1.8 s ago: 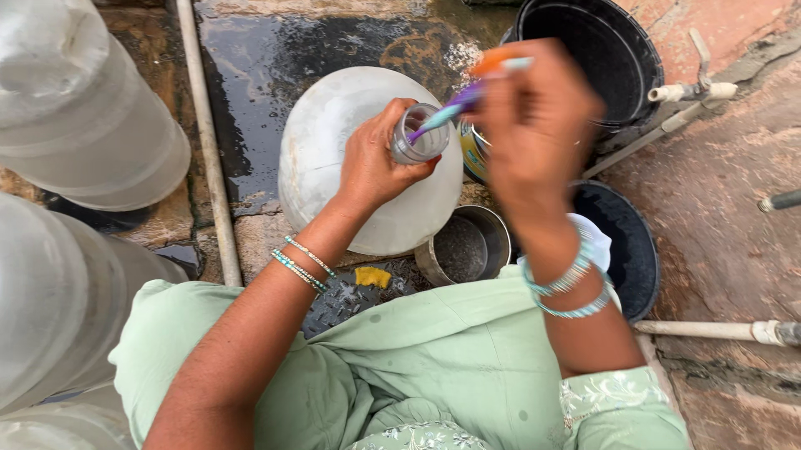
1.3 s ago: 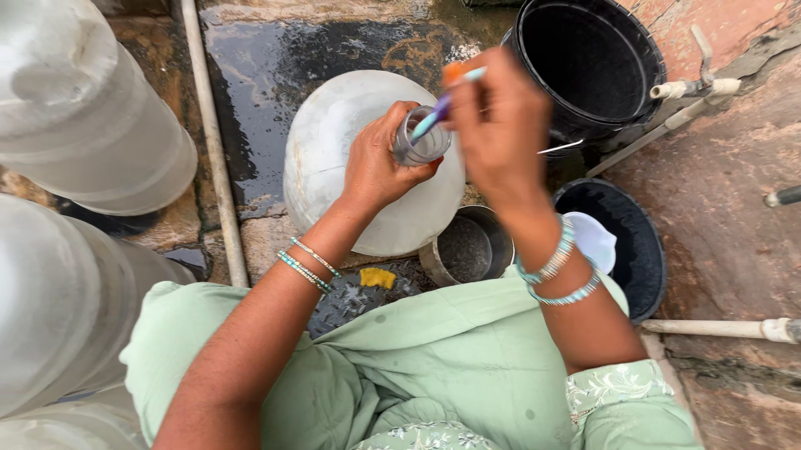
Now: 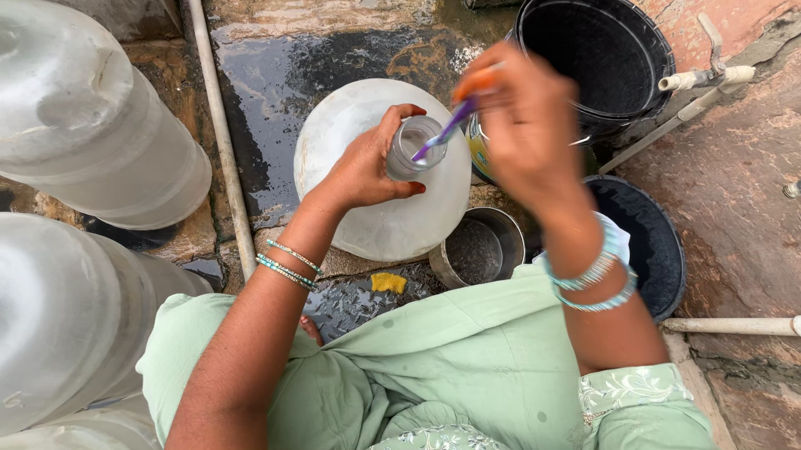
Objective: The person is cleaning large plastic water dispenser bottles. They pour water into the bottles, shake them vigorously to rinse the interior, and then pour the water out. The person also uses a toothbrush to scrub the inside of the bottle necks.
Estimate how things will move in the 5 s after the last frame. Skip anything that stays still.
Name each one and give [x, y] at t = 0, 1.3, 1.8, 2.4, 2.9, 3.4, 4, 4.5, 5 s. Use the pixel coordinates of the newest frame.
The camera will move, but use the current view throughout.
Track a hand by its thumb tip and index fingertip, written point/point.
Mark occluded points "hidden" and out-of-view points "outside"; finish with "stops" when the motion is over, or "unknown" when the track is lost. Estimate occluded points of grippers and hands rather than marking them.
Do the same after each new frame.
purple and teal toothbrush: [452, 124] [413, 125] [415, 131] [414, 134] [408, 141] stops
left hand: [422, 191]/[420, 116] [425, 141]/[428, 128] [426, 147]/[434, 132] [434, 186]/[410, 123] [420, 189]/[420, 118] [346, 136]/[322, 101] [406, 176]/[415, 108] [412, 184]/[417, 131] [409, 184]/[416, 127]
right hand: [478, 83]/[463, 92] [459, 128]/[450, 75] [448, 125]/[447, 89] [412, 104]/[414, 118] [410, 105]/[413, 115] [414, 118]/[413, 131] [414, 104]/[413, 113] [425, 96]/[419, 104] [427, 95]/[424, 107]

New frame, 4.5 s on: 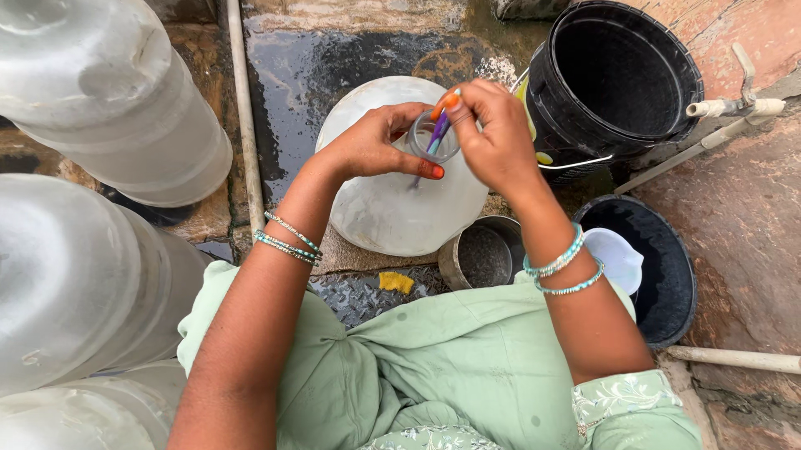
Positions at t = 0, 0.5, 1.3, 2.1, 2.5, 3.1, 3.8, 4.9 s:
purple and teal toothbrush: [437, 135] [437, 136] [437, 137] [433, 148] [504, 125] [491, 131] [453, 131] [480, 123]
left hand: [436, 179]/[445, 127] [433, 179]/[444, 123] [428, 191]/[447, 130] [433, 199]/[446, 151] [433, 197]/[449, 140] [436, 189]/[449, 134] [442, 181]/[444, 124] [438, 187]/[445, 127]
right hand: [461, 92]/[453, 99] [463, 92]/[457, 103] [463, 94]/[450, 110] [435, 108]/[438, 124] [546, 81]/[518, 99] [538, 99]/[516, 112] [478, 92]/[462, 96] [514, 87]/[490, 101]

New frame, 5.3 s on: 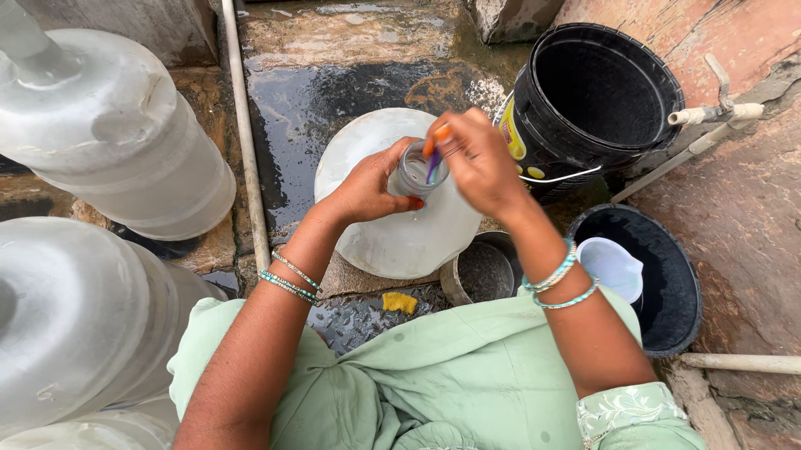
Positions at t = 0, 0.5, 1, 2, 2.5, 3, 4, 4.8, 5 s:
purple and teal toothbrush: [434, 160] [436, 160] [424, 149] [429, 155] [436, 163] [421, 182] [430, 173] [465, 162] [430, 164]
left hand: [420, 210]/[429, 150] [420, 210]/[431, 151] [435, 192]/[413, 134] [410, 207]/[433, 155] [412, 217]/[436, 165] [417, 220]/[437, 166] [408, 216]/[434, 160] [405, 211]/[432, 164] [408, 210]/[433, 155]
right hand: [440, 125]/[435, 142] [438, 112]/[436, 135] [413, 133]/[418, 142] [438, 108]/[431, 133] [453, 123]/[443, 147] [412, 155]/[419, 167] [438, 144]/[439, 157] [479, 140]/[478, 158] [436, 140]/[436, 149]

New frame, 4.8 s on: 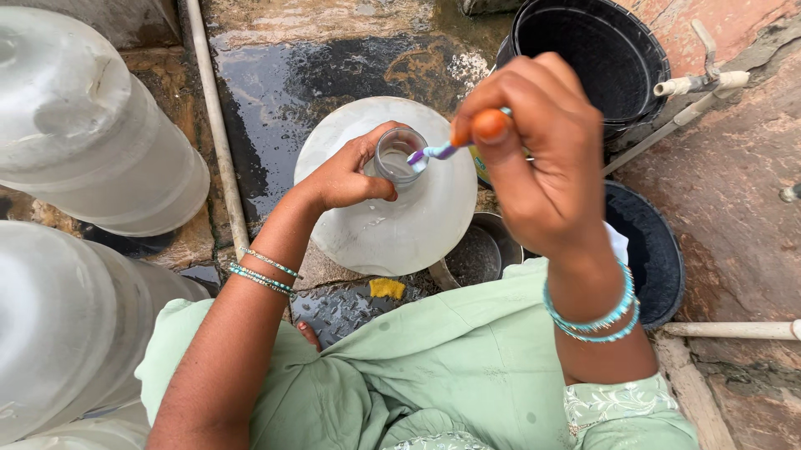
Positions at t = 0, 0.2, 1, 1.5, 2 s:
purple and teal toothbrush: [448, 148] [412, 149] [402, 146] [404, 149] [406, 156]
left hand: [389, 199]/[417, 148] [393, 197]/[417, 137] [415, 173]/[395, 115] [397, 199]/[411, 124] [388, 200]/[415, 136]
right hand: [462, 123]/[463, 142] [417, 123]/[418, 133] [397, 120]/[400, 127] [404, 93]/[403, 108] [411, 95]/[410, 111]

